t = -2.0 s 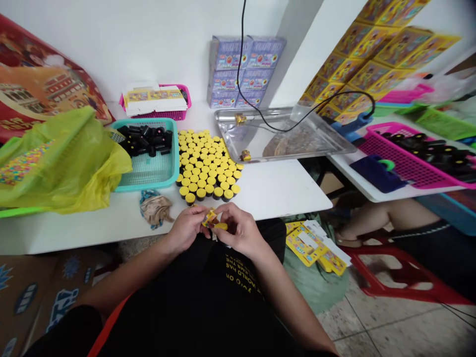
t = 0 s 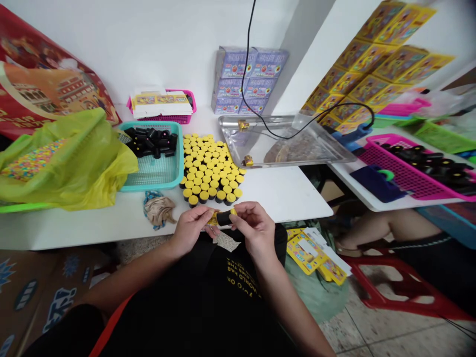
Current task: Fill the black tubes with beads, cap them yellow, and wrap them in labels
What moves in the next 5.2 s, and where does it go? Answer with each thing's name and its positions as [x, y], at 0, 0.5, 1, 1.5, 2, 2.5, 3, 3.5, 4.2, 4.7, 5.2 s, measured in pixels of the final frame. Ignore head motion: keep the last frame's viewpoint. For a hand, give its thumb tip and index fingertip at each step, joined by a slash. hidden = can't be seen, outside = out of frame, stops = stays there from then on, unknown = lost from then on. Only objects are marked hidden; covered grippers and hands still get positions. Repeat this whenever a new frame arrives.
yellow printed label sleeve: [213, 219] [214, 221] [215, 217] [214, 220] [212, 222] [210, 220] [210, 221] [220, 224] [222, 225] [218, 219] [221, 220]
left hand: [215, 212]/[219, 213] [216, 214]/[217, 217] [217, 214]/[218, 213] [218, 218]/[220, 213] [215, 212]/[217, 213] [213, 210]/[209, 215] [214, 211]/[213, 216] [225, 216]/[226, 214] [228, 213]/[222, 221] [225, 219]/[218, 221] [222, 212]/[221, 218]
right hand: [231, 215]/[237, 209] [234, 213]/[239, 208] [235, 211]/[238, 206] [230, 214]/[236, 209] [226, 220]/[231, 215] [226, 219]/[232, 215] [223, 220]/[227, 217] [223, 216]/[227, 215] [231, 213]/[234, 212] [227, 218]/[224, 212] [222, 223]/[221, 207]

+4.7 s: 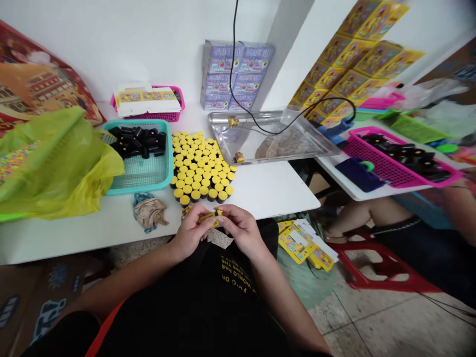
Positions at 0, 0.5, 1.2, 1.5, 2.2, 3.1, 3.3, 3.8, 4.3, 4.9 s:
yellow printed label sleeve: [209, 218] [212, 220] [215, 214] [212, 206] [217, 208] stops
left hand: [216, 218]/[210, 220] [213, 211]/[212, 217] [216, 211]/[215, 207] [218, 207]/[216, 205] [219, 198]/[224, 202] [218, 200]/[218, 203] [220, 206]/[218, 208] [218, 204]/[218, 204] [216, 202]/[214, 205] [216, 198]/[217, 202]
right hand: [217, 217]/[215, 211] [213, 222]/[211, 206] [219, 223]/[221, 207] [219, 215]/[216, 207] [218, 219]/[218, 207] [219, 218]/[220, 205] [219, 218]/[216, 208] [215, 220]/[225, 212] [215, 217]/[220, 210] [219, 220]/[223, 206]

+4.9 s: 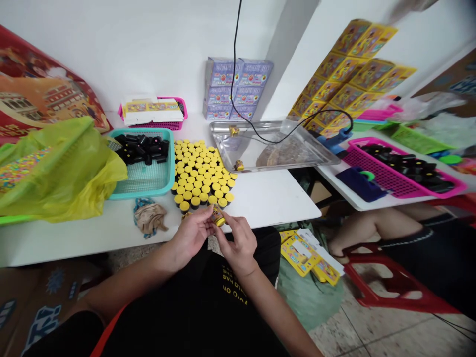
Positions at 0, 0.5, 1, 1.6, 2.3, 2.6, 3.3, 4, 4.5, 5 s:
left hand: [215, 205]/[217, 208] [217, 205]/[217, 209] [216, 205]/[217, 211] [218, 211]/[221, 211] [218, 211]/[217, 214] [219, 211]/[219, 213] [219, 211]/[219, 213] [221, 212]/[220, 217] stops

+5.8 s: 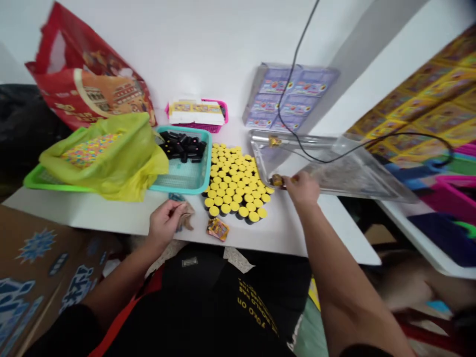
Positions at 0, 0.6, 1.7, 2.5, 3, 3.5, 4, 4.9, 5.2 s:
black tube with yellow cap: [253, 218] [253, 218] [253, 218] [253, 218] [253, 217] [251, 217] [241, 236] stops
yellow printed label sleeve: [218, 230] [218, 230] [227, 232] [212, 221] [220, 227] [223, 228] [226, 233] stops
left hand: [184, 206]/[184, 209] [199, 215]/[192, 216] [226, 231]/[225, 237] [211, 215]/[206, 223] [224, 230]/[212, 234] [224, 235]/[214, 235] [228, 237]/[220, 237] [239, 248]/[237, 237] [242, 245]/[238, 236]
right hand: [288, 175]/[292, 178] [249, 227]/[249, 233] [232, 228]/[233, 232] [224, 223]/[226, 222] [250, 219]/[256, 219] [247, 216]/[252, 216] [247, 231]/[255, 232] [243, 235]/[251, 237] [241, 236]/[250, 238]

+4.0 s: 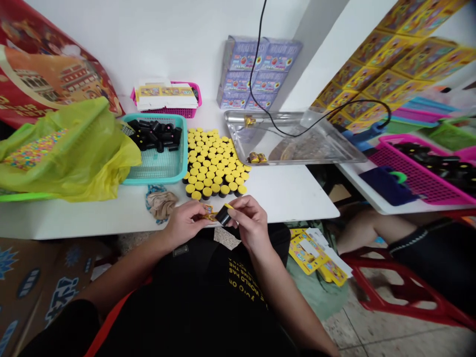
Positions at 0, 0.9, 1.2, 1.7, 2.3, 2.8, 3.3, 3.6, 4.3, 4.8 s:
yellow printed label sleeve: [210, 215] [212, 217] [213, 215] [215, 221] [218, 225] [216, 225] [227, 210] [229, 207] stops
left hand: [213, 218]/[206, 220] [224, 226]/[221, 216] [226, 223]/[222, 216] [229, 230]/[220, 223] [226, 214]/[225, 210] [223, 209]/[219, 211] [227, 202]/[227, 210] [229, 205]/[229, 205] [227, 200]/[230, 206] [228, 201]/[229, 205]
right hand: [229, 209]/[237, 209] [226, 213]/[233, 214] [224, 214]/[233, 215] [229, 219]/[231, 214] [226, 221]/[224, 210] [220, 220]/[221, 213] [228, 223]/[232, 215] [233, 218]/[233, 207] stops

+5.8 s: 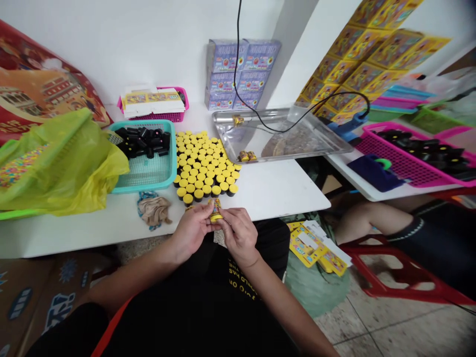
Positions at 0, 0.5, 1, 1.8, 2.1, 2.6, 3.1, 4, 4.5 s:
black tube with yellow cap: [216, 212] [218, 212] [220, 216] [266, 158] [258, 158] stops
yellow printed label sleeve: [216, 208] [218, 209] [219, 212] [263, 159] [256, 156] stops
black tube with yellow cap: [233, 189] [233, 189] [233, 189] [233, 189] [233, 189] [233, 189] [233, 189] [235, 192] [211, 213]
left hand: [217, 201]/[217, 209] [220, 205]/[221, 211] [221, 207]/[216, 210] [195, 211]/[187, 214] [172, 205]/[169, 205] [191, 213]/[183, 216] [193, 210]/[189, 217] [198, 213]/[192, 218] [204, 219]/[200, 221]
right hand: [221, 220]/[218, 210] [225, 220]/[221, 214] [218, 224]/[218, 212] [261, 155]/[265, 153] [243, 197]/[244, 199] [215, 210]/[217, 214] [205, 213]/[208, 203] [230, 191]/[237, 188] [209, 213]/[215, 206]

